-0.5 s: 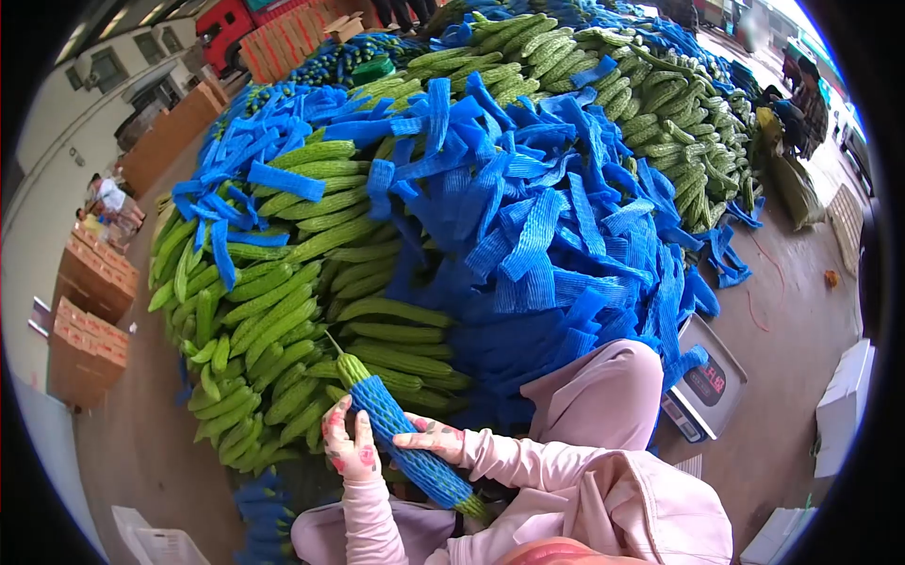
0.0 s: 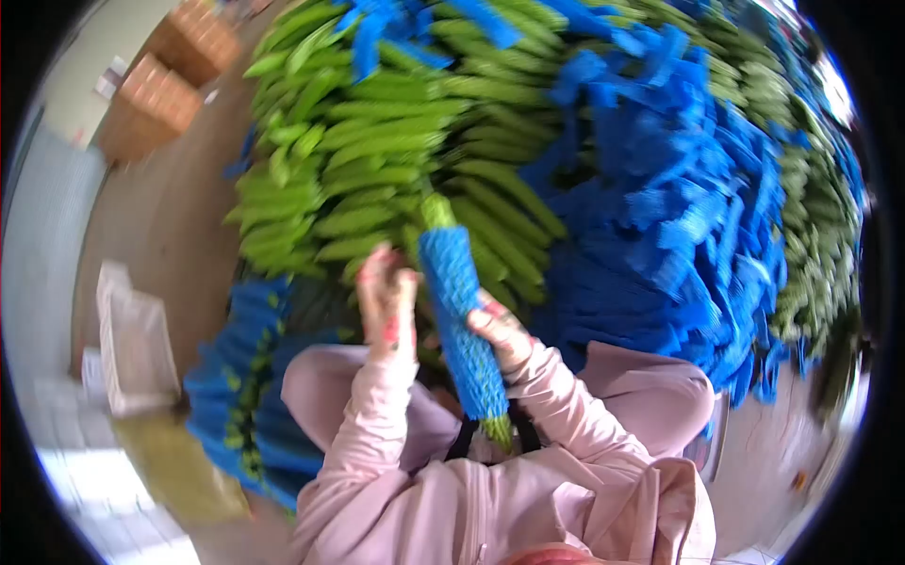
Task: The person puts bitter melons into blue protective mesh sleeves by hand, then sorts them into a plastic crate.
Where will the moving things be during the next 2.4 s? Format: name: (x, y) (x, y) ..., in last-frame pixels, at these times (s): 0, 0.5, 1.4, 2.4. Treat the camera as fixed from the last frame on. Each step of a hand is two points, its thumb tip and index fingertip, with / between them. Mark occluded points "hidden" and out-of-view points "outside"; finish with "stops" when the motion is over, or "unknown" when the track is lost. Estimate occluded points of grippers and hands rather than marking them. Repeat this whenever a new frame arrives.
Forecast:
bitter melon in blue mesh sleeve: (464, 322) (217, 387) hidden hidden
left hand: (402, 282)/(399, 261) (183, 394)/(206, 352) (230, 380)/(215, 368) (484, 341)/(482, 310)
right hand: (474, 317)/(448, 291) (478, 286)/(478, 233) (504, 353)/(508, 335) (559, 302)/(551, 292)

